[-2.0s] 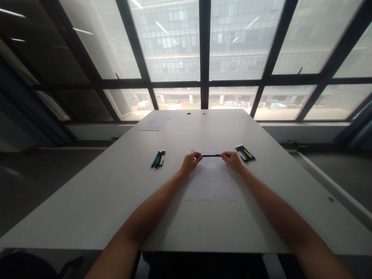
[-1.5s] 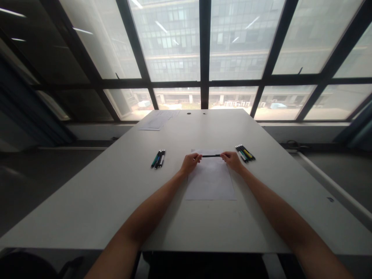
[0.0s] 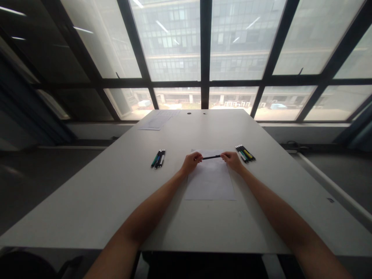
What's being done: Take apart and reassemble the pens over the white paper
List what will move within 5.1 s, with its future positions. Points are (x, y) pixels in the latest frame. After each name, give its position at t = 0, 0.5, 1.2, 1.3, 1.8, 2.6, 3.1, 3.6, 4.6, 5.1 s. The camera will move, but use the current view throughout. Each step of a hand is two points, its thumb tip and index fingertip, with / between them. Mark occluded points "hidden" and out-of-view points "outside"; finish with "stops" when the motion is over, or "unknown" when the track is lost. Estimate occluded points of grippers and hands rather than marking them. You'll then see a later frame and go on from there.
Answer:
black pen barrel: (212, 157) (213, 156) (213, 154) (213, 154) (214, 153) (218, 151) (218, 152) (218, 151) (214, 155) (213, 156)
thin pen refill: hidden hidden (201, 154) (201, 154) (203, 154) (201, 151) (200, 152) (195, 149) (202, 154) (208, 157)
left hand: (202, 157)/(202, 158) (202, 157)/(202, 158) (199, 152)/(199, 157) (199, 152)/(199, 157) (200, 155)/(200, 154) (193, 152)/(195, 150) (192, 151)/(194, 150) (187, 148)/(188, 149) (196, 152)/(197, 152) (200, 154)/(200, 155)
right hand: (221, 155)/(221, 159) (222, 155)/(222, 158) (223, 153)/(223, 158) (223, 153)/(224, 158) (224, 152)/(223, 154) (227, 150)/(225, 151) (227, 150)/(225, 151) (228, 149)/(226, 150) (223, 158)/(220, 156) (216, 160)/(215, 158)

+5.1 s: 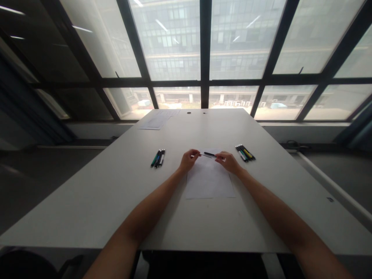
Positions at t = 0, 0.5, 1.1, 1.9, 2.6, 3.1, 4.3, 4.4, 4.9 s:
left hand: (200, 154)/(200, 154) (202, 156)/(202, 156) (199, 155)/(200, 152) (196, 157)/(198, 154) (189, 154)/(192, 151) (192, 155)/(194, 152) (202, 158)/(201, 152) stops
right hand: (216, 159)/(214, 157) (217, 161)/(216, 162) (221, 159)/(220, 160) (222, 157)/(221, 159) (226, 154)/(223, 154) (224, 155)/(221, 155) (219, 162)/(216, 161) stops

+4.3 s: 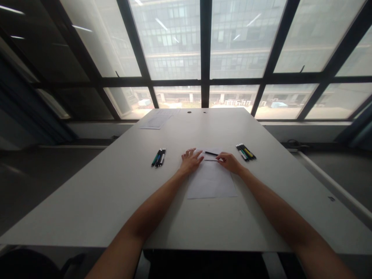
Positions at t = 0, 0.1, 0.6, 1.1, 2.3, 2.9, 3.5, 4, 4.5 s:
left hand: (203, 157)/(202, 151) (203, 157)/(202, 151) (204, 158)/(203, 153) (201, 158)/(203, 152) (201, 154)/(206, 152) (203, 154)/(203, 155) (205, 156)/(205, 156) (205, 156)/(205, 156) (207, 159)/(207, 158)

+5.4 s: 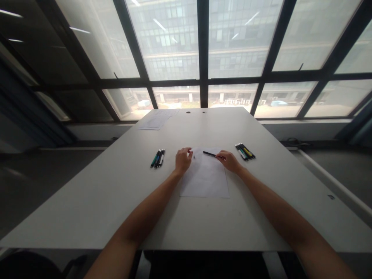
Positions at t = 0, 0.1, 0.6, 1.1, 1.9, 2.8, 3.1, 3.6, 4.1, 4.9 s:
black pen barrel: (212, 155) (212, 154) (211, 154) (211, 154) (212, 154) (212, 155) (217, 148) (219, 147) (217, 151) (211, 155)
thin pen refill: (213, 157) (213, 157) (210, 157) (210, 157) (209, 159) (203, 149) (202, 147) (201, 148) (203, 152) hidden
left hand: (191, 152)/(192, 149) (195, 156)/(195, 152) (201, 154)/(201, 155) (203, 157)/(203, 153) (206, 161)/(207, 159) (198, 152)/(199, 152) (196, 151)/(197, 152) (196, 152)/(197, 152) (197, 153)/(198, 154) (201, 155)/(202, 156)
right hand: (216, 157)/(215, 158) (217, 157)/(216, 159) (216, 158)/(215, 159) (216, 159)/(214, 160) (215, 159)/(214, 161) (220, 156)/(219, 157) (225, 150)/(225, 150) (227, 149)/(226, 149) (226, 151)/(224, 151) (220, 154)/(217, 154)

